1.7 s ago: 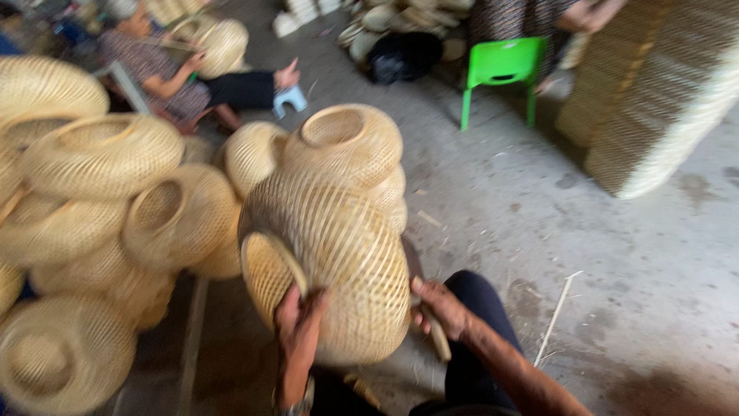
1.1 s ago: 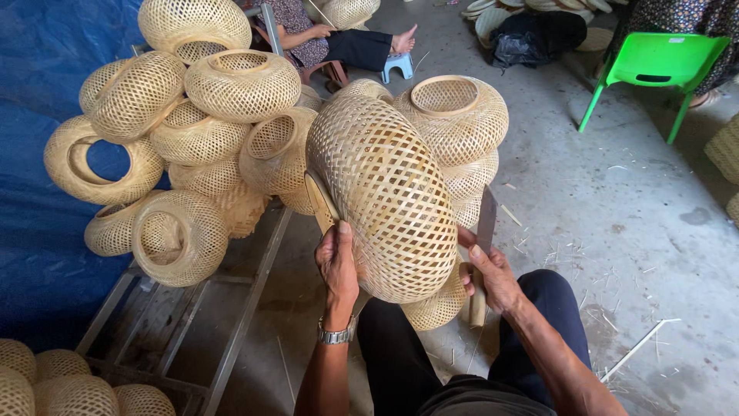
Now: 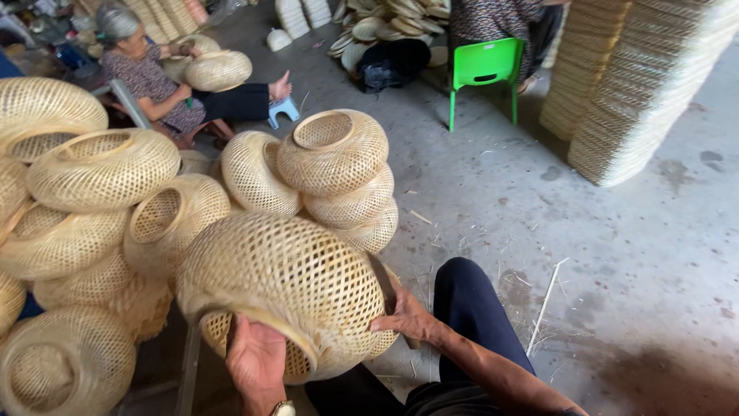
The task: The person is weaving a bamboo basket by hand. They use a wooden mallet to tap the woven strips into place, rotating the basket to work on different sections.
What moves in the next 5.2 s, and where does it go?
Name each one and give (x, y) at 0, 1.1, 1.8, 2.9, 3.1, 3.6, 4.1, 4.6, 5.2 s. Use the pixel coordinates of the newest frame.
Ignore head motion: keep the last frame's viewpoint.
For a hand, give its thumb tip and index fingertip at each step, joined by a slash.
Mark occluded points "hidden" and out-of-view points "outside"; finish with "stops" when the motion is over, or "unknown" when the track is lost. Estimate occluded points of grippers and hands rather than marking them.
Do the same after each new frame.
round woven bamboo basket: (286, 296) (219, 321) (233, 291) (228, 315) (222, 329) (220, 329) (204, 337) (206, 340) (203, 353)
knife with wooden handle: (396, 303) (432, 338) (420, 271) (376, 306) (399, 304) (391, 276) (385, 265) (387, 267) (378, 282)
left hand: (228, 322)/(239, 296) (225, 309)/(214, 299) (218, 278)/(211, 256) (289, 307)/(243, 280) (287, 310)/(241, 290) (282, 330)/(244, 299) (286, 337)/(243, 306) (286, 336)/(242, 306) (280, 337)/(237, 307)
right hand: (371, 330)/(367, 270) (416, 306)/(417, 333) (391, 267)/(384, 243) (344, 319)/(339, 268) (369, 282)/(361, 258) (355, 307)/(339, 259) (328, 316)/(284, 279) (330, 317)/(284, 301) (324, 325)/(284, 291)

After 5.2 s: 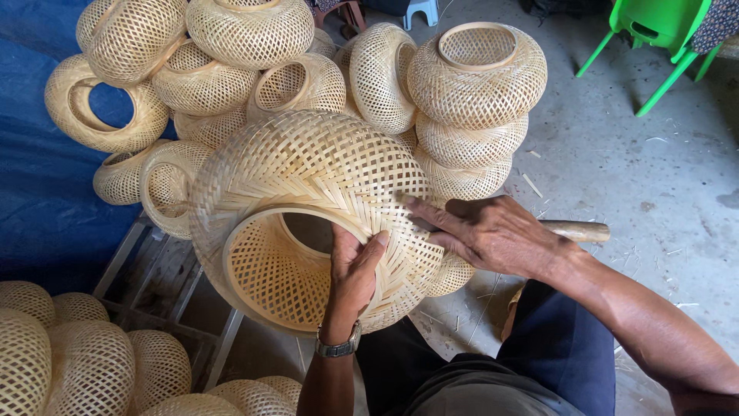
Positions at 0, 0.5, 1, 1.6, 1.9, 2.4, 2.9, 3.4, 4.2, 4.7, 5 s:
knife with wooden handle: (512, 228) (509, 232) (499, 234) (510, 230) (491, 231) (498, 234) (482, 234) (496, 241) (484, 236) (480, 238) (484, 249)
left hand: (384, 238)/(353, 195) (382, 236)/(346, 194) (381, 238)/(351, 195) (382, 236)/(342, 194) (380, 231)/(343, 190) (385, 230)/(348, 190) (380, 230)/(345, 187) (382, 227)/(347, 187) (380, 230)/(344, 191) (380, 227)/(342, 193) (375, 232)/(338, 196)
right hand: (435, 245)/(409, 196) (422, 251)/(392, 204) (434, 234)/(412, 194) (429, 238)/(397, 199) (425, 232)/(401, 202) (421, 251)/(400, 197) (427, 246)/(404, 216) (417, 253)/(391, 206) (438, 223)/(421, 199) (421, 249)/(390, 226) (429, 255)/(404, 221)

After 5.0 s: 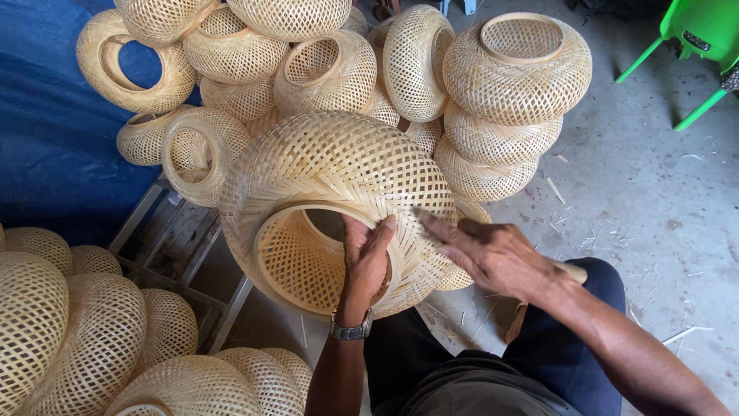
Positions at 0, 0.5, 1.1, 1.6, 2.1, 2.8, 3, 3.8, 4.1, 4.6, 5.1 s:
round woven bamboo basket: (338, 214) (331, 218) (337, 220) (323, 226) (324, 228) (327, 221) (325, 222) (361, 223) (364, 220) (349, 187) (351, 198)
knife with wooden handle: (503, 251) (502, 238) (494, 239) (488, 252) (478, 232) (461, 269) (464, 272) (499, 215) (512, 239) (523, 267) (482, 285)
left hand: (392, 222)/(357, 183) (392, 224)/(358, 189) (394, 227)/(362, 192) (379, 219)/(346, 188) (374, 223)/(353, 194) (376, 215)/(354, 182) (375, 216)/(352, 183) (357, 223)/(368, 197) (347, 195)/(340, 170) (372, 193)/(372, 167) (373, 205)/(374, 178)
right hand: (445, 251)/(423, 214) (421, 251)/(399, 198) (439, 239)/(401, 224) (430, 265)/(402, 235) (442, 216)/(434, 190) (411, 266)/(398, 227) (407, 269)/(393, 242) (440, 204)/(442, 152) (461, 222)/(470, 177) (482, 227)/(490, 201) (444, 262)/(429, 217)

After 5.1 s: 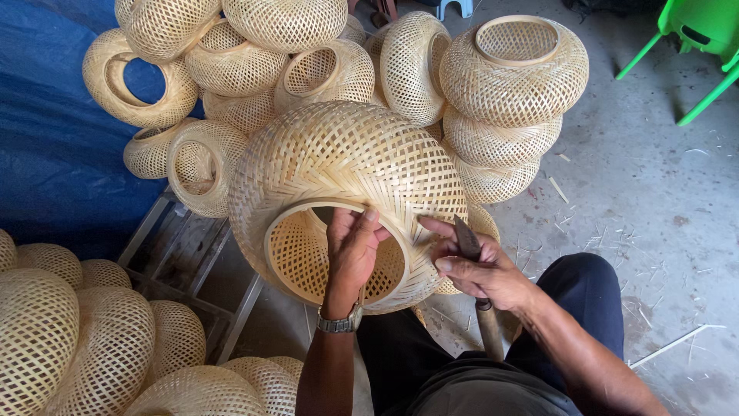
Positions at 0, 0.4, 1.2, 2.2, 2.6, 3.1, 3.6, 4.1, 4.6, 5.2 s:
round woven bamboo basket: (348, 207) (345, 213) (341, 215) (357, 228) (364, 229) (365, 229) (358, 219) (342, 215) (357, 225) (377, 226)
knife with wooden handle: (479, 289) (467, 299) (499, 248) (485, 259) (489, 263) (487, 262) (503, 246) (494, 254) (502, 243) (554, 229)
left hand: (369, 212)/(370, 186) (365, 215)/(362, 187) (367, 236)/(369, 208) (384, 253)/(361, 213) (374, 262)/(353, 220) (379, 268)/(361, 229) (351, 264)/(337, 226) (360, 257)/(341, 227) (360, 259)/(349, 221) (368, 240)/(367, 212)
right hand: (441, 266)/(426, 222) (434, 281)/(422, 221) (450, 225)/(450, 195) (428, 238)/(439, 186) (432, 253)/(430, 225) (424, 257)/(422, 227) (459, 224)/(450, 197) (433, 251)/(425, 196) (449, 252)/(415, 227) (490, 210)/(481, 188)

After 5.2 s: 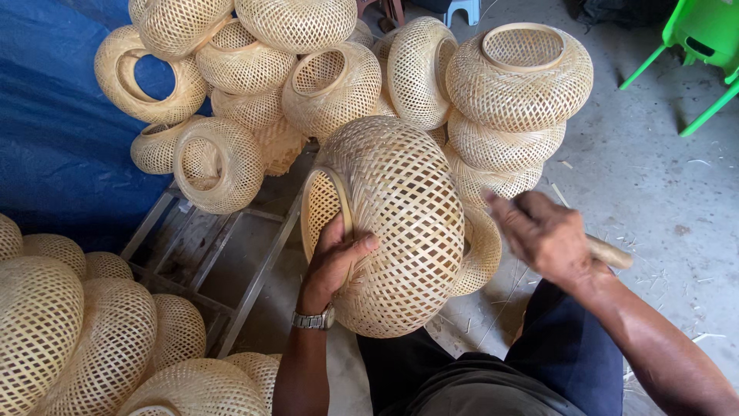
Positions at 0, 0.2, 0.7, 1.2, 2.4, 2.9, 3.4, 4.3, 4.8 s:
round woven bamboo basket: (383, 225) (377, 224) (351, 203) (340, 207) (349, 213) (355, 223) (357, 231) (358, 235) (338, 226)
knife with wooden handle: (560, 233) (551, 247) (505, 261) (457, 298) (490, 230) (479, 224) (472, 244) (484, 238) (519, 239)
left hand: (374, 239)/(373, 211) (375, 239)/(373, 208) (391, 241)/(368, 205) (392, 228)/(369, 199) (367, 241)/(343, 211) (354, 267)/(339, 236) (360, 291)/(345, 255) (324, 276)/(328, 244) (369, 237)/(352, 207)
right hand: (496, 212)/(489, 191) (501, 218)/(496, 186) (453, 243)/(459, 190) (416, 300)/(397, 266) (440, 205)/(440, 184) (423, 240)/(415, 221) (425, 268)/(419, 239) (438, 240)/(433, 197) (450, 252)/(439, 201)

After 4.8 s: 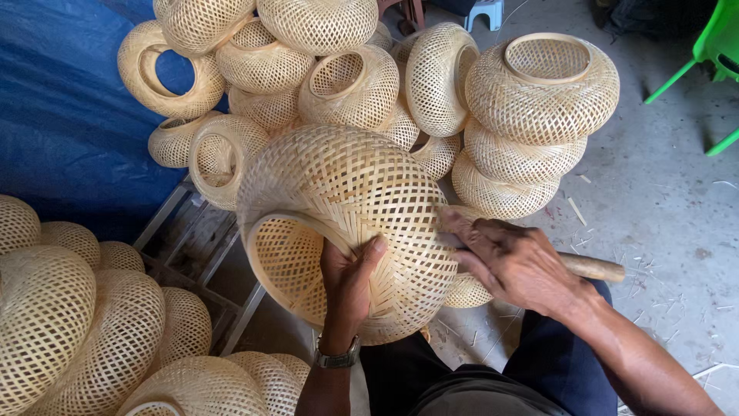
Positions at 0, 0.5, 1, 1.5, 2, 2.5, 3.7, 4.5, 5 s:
round woven bamboo basket: (348, 232) (343, 232) (347, 229) (350, 226) (352, 230) (339, 231) (351, 249) (347, 222) (340, 219)
knife with wooden handle: (531, 255) (529, 253) (508, 273) (491, 259) (489, 256) (477, 250) (488, 238) (513, 327) (510, 285)
left hand: (378, 244)/(363, 214) (385, 246)/(363, 212) (358, 242)/(346, 218) (366, 253)/(350, 224) (371, 255)/(359, 226) (377, 252)/(358, 219) (324, 260)/(348, 246) (326, 204)/(327, 183) (331, 213)/(336, 192)
right hand: (460, 264)/(451, 212) (461, 250)/(415, 230) (459, 266)/(445, 229) (434, 261)/(428, 240) (432, 268)/(430, 248) (429, 253)/(419, 238) (436, 258)/(437, 195) (503, 286)/(491, 286) (493, 259)/(479, 251)

